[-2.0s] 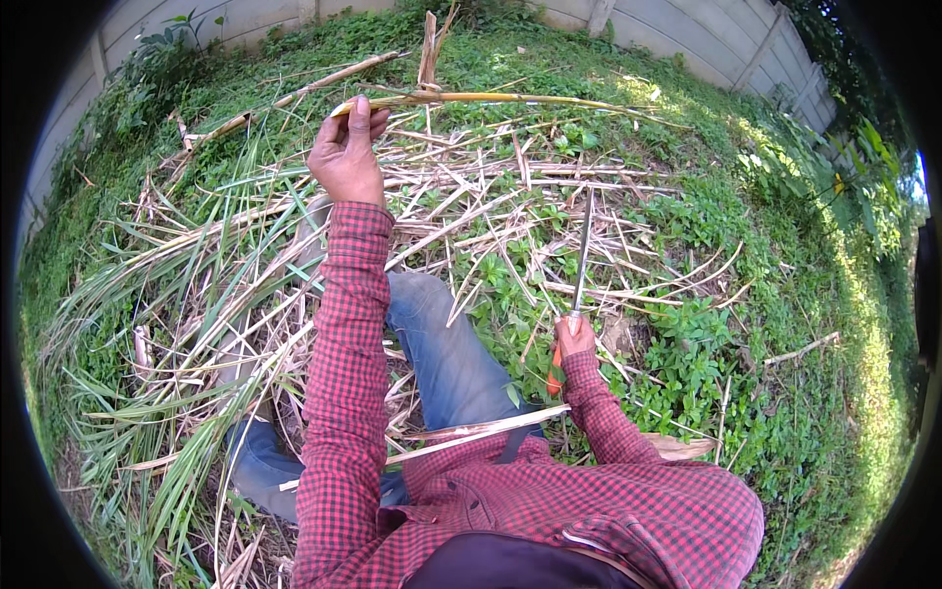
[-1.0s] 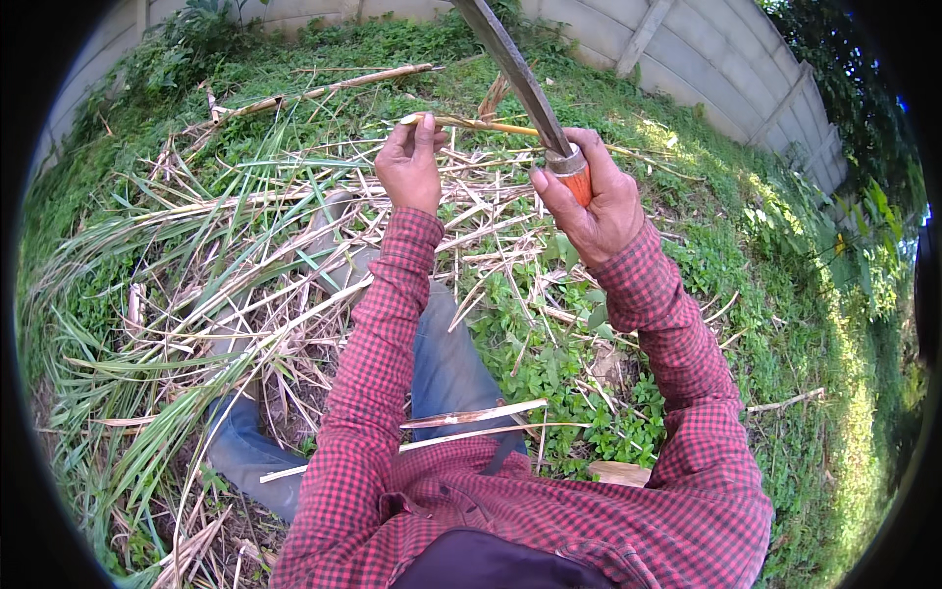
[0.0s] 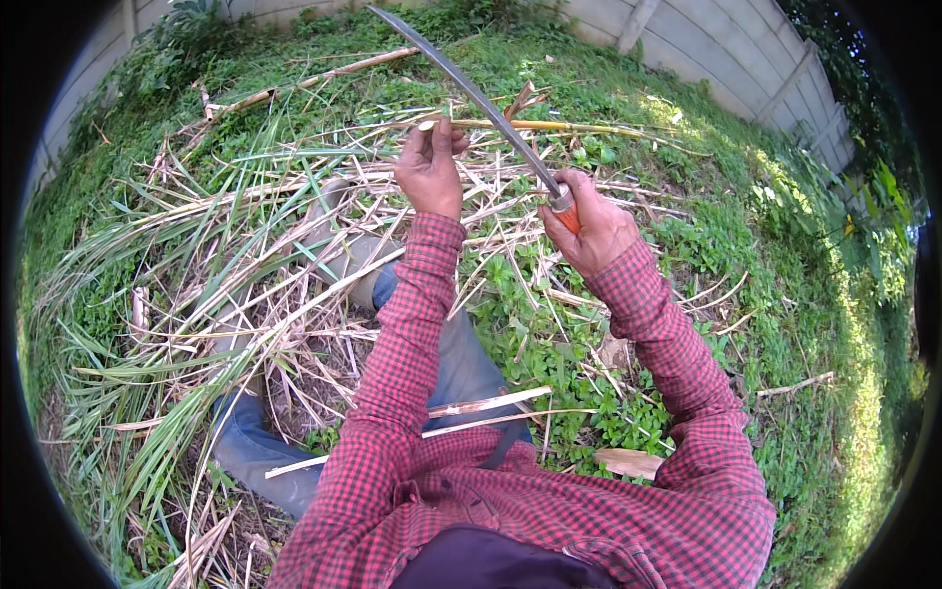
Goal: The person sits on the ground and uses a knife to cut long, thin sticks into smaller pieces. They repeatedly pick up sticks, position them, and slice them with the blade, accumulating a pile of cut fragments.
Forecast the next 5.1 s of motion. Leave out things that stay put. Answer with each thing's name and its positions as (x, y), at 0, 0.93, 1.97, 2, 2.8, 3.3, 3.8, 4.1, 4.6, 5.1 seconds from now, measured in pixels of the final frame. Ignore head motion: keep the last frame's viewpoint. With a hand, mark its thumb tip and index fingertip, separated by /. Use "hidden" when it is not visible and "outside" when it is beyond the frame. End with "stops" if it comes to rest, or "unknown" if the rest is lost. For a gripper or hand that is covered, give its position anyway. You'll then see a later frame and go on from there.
machete with orange handle: (508, 133) (487, 167) (534, 174) (522, 174) (551, 201) (509, 242) (523, 240) (525, 251) (542, 251) (510, 249)
thin yellow-green cane stalk: (556, 127) (541, 144) (492, 148) (486, 145) (485, 156) (470, 192) (446, 219) (447, 233) (453, 257) (439, 253)
left hand: (430, 116)/(436, 116) (410, 143)/(413, 150) (343, 159)/(348, 172) (347, 159)/(352, 172) (295, 196)/(302, 196) (253, 267)/(268, 253) (208, 307)/(216, 293) (200, 328)/(207, 315) (186, 357)/(196, 350) (204, 353)/(210, 342)
right hand: (553, 212)/(568, 182) (524, 239)/(538, 208) (555, 244)/(567, 213) (547, 249)/(558, 215) (565, 268)/(576, 237) (553, 289)/(556, 258) (567, 283)/(569, 258) (570, 291)/(574, 267) (563, 293)/(566, 273) (548, 296)/(548, 271)

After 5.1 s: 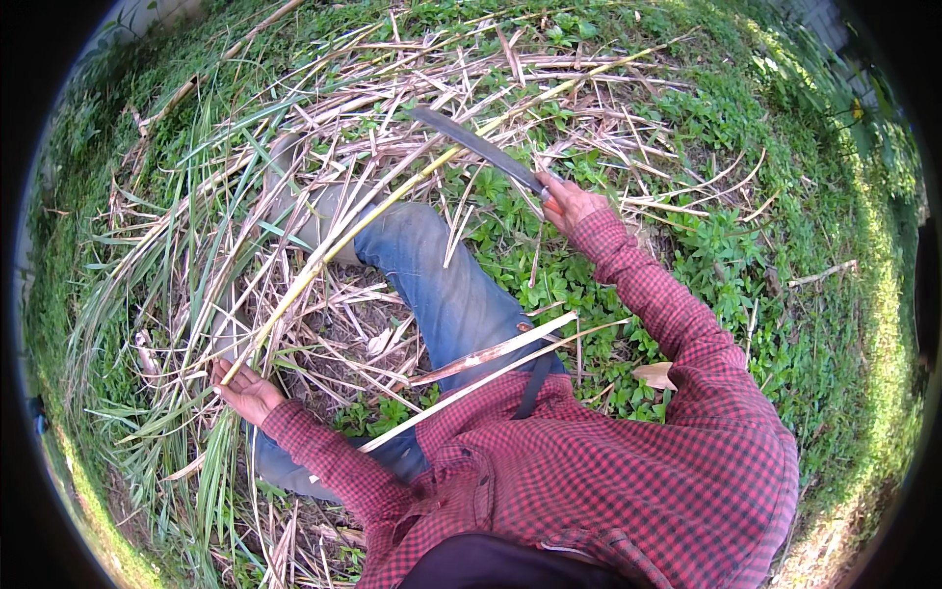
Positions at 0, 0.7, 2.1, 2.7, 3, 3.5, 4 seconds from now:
machete with orange handle: (496, 156) (594, 155) (584, 233) stops
thin yellow-green cane stalk: (415, 180) (414, 193) (280, 31) hidden hidden hidden hidden
bunch of long cane leaves: (258, 331) (258, 331) (258, 331) (258, 331) (258, 331) (225, 311) (230, 279)
left hand: (207, 385)/(210, 367) (190, 435)/(197, 421) (182, 184)/(190, 183) (317, 290)/(276, 250) (294, 289)/(265, 267) (248, 280)/(238, 263) (253, 278)/(226, 244)
right hand: (551, 203)/(546, 174) (590, 221)/(605, 196) outside (430, 171)/(412, 135) (409, 224)/(391, 186) (412, 222)/(401, 200) (417, 217)/(404, 200)

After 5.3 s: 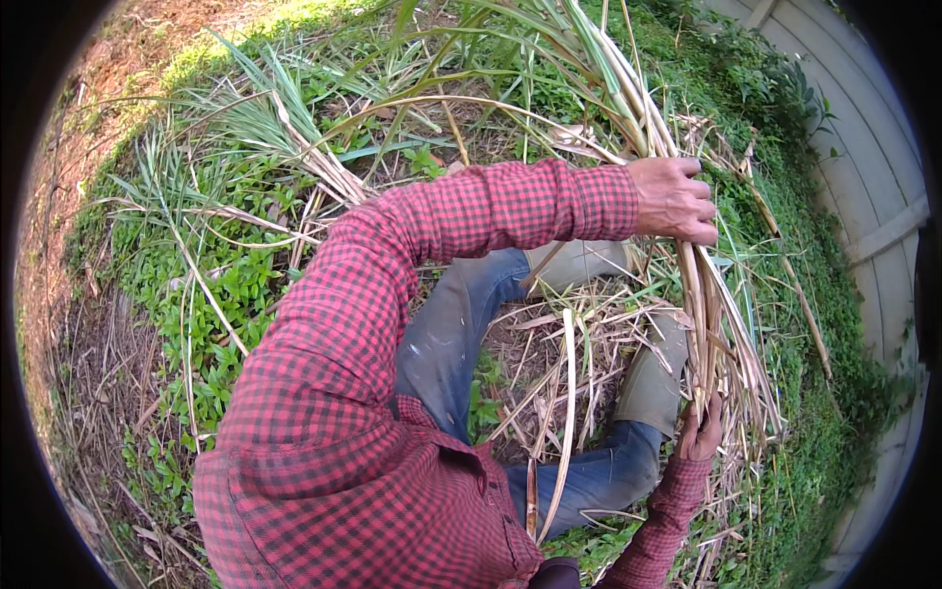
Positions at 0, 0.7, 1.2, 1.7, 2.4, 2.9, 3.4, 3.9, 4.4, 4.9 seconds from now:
yellowish jointed cane stalk: (453, 130) (453, 130) (453, 130) (466, 90) (767, 484) (744, 528) (706, 499) (744, 547) (739, 583) outside
bunch of long cane leaves: (677, 191) (191, 141) (202, 221) (202, 221) hidden hidden hidden hidden hidden hidden
left hand: (697, 229)/(695, 226) (195, 137)/(198, 115) (464, 160)/(464, 154) (464, 171)/(462, 174) (663, 459)/(664, 475) (659, 523)/(651, 534) (603, 348)/(639, 321) (643, 358)/(647, 346) (553, 310)/(571, 306) (567, 338)/(580, 318)
right hand: (693, 404)/(705, 383) (368, 343)/(355, 305) (551, 382)/(552, 367) (553, 421)/(558, 412) (551, 338)/(581, 321) (565, 341)/(596, 332) (689, 488)/(674, 461) (723, 535)/(721, 509) (706, 555)/(711, 538) (682, 488)/(683, 472)

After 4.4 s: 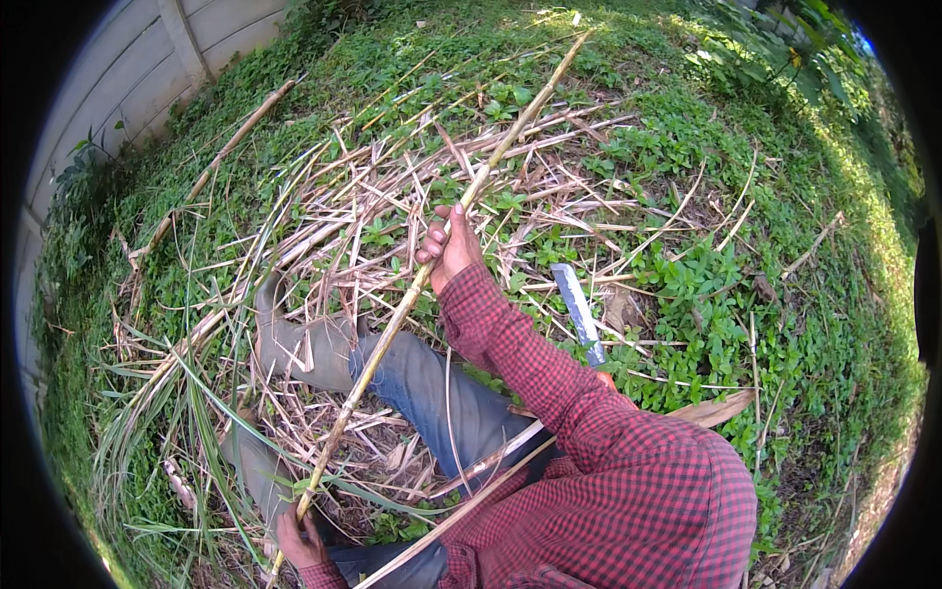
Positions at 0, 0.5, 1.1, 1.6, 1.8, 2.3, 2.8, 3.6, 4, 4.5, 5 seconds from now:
yellowish jointed cane stalk: (412, 292) (508, 197) (159, 237) hidden hidden hidden hidden hidden hidden hidden hidden
long cane stalk with pale dry sheaths: (243, 287) (243, 287) (243, 287) (243, 287) (264, 284) (249, 266) (264, 262) (253, 201) (273, 278) (383, 384) (417, 360)
left hand: (306, 516)/(293, 503) (312, 517)/(293, 507) (115, 404)/(75, 413) (302, 523)/(265, 512) (327, 574)/(298, 578) (326, 567)/(300, 573) (208, 543)/(205, 523) (302, 567)/(272, 574) outside (312, 462)/(297, 442) (350, 452)/(336, 456)
right hand: (461, 206)/(437, 214) (379, 325)/(367, 322) (423, 35)/(418, 44) (343, 214)/(341, 211) (332, 230)/(331, 229) (310, 215)/(312, 199) (357, 197)/(367, 174) (252, 247)/(282, 216) (260, 343)/(270, 308) (413, 372)/(401, 361) (594, 379)/(610, 365)

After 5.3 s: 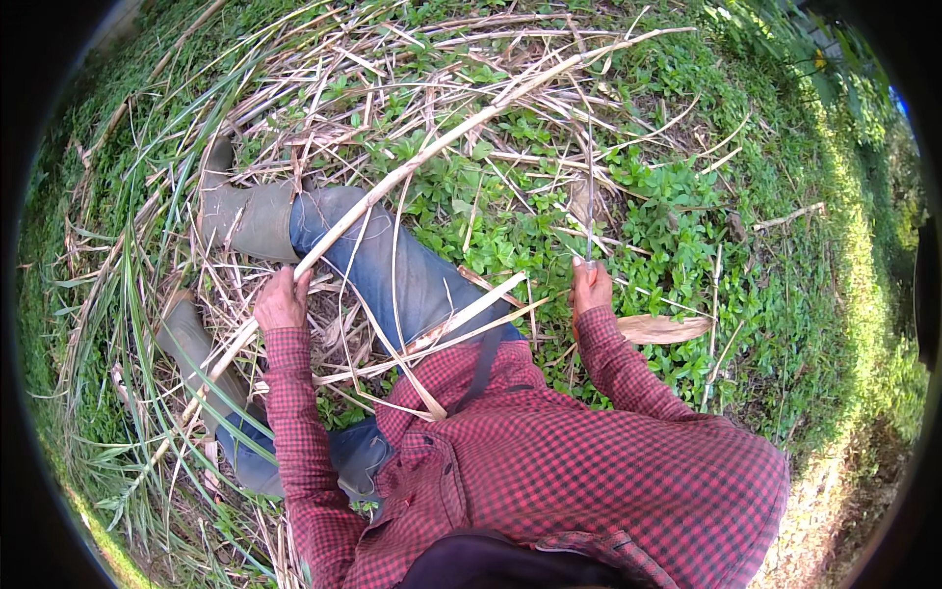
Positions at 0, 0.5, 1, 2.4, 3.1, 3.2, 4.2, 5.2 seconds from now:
machete with orange handle: (590, 221) (585, 132) (567, 144) (615, 144) (507, 180) (486, 185) (513, 184) (477, 233)
long cane stalk with pale dry sheaths: (375, 194) (386, 220) (385, 249) (375, 260) (375, 233) (374, 232) (400, 226) (380, 250)
left hand: (305, 274)/(288, 284) (276, 342)/(260, 344) (242, 394)/(232, 389) (253, 407)/(241, 401) (303, 323)/(287, 323) (305, 320)/(288, 321) (312, 313)/(298, 310) (243, 404)/(231, 400)
right hand: (569, 261)/(578, 262) (588, 172)/(609, 169) (571, 183)/(590, 182) (613, 172)/(629, 174) (535, 252)/(553, 234) (527, 254)/(546, 232) (556, 225)/(580, 206) (527, 265)/(547, 246)

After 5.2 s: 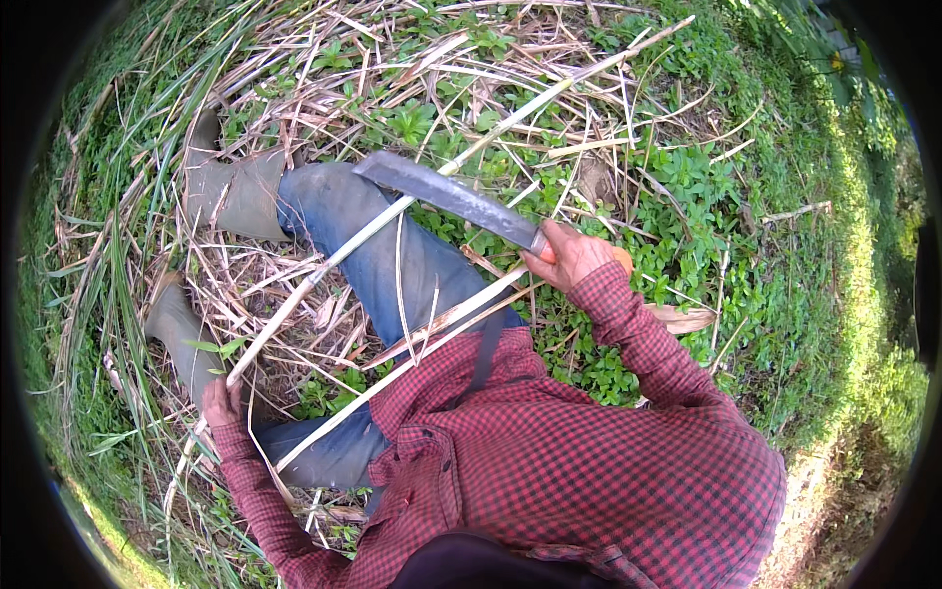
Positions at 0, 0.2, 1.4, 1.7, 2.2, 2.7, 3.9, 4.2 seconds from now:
machete with orange handle: (483, 212) (511, 169) (530, 137) (512, 146) (580, 106) (571, 109) (607, 113) (508, 180)
long cane stalk with pale dry sheaths: (378, 222) (382, 225) (392, 217) (378, 219) (386, 214) (382, 210) (412, 224) (396, 233)
left hand: (236, 387)/(224, 383) (227, 400)/(212, 391) (314, 308)/(303, 303) (309, 302)/(301, 296) (280, 325)/(277, 343) (274, 328)/(273, 343) (267, 353)/(263, 373) (255, 367)/(251, 394)
right hand: (535, 249)/(558, 228) (545, 221)/(570, 209) (545, 199)/(568, 193) (536, 203)/(561, 192) (590, 153)/(608, 153) (589, 160)/(606, 155) (608, 154)/(622, 153) (548, 215)/(562, 195)

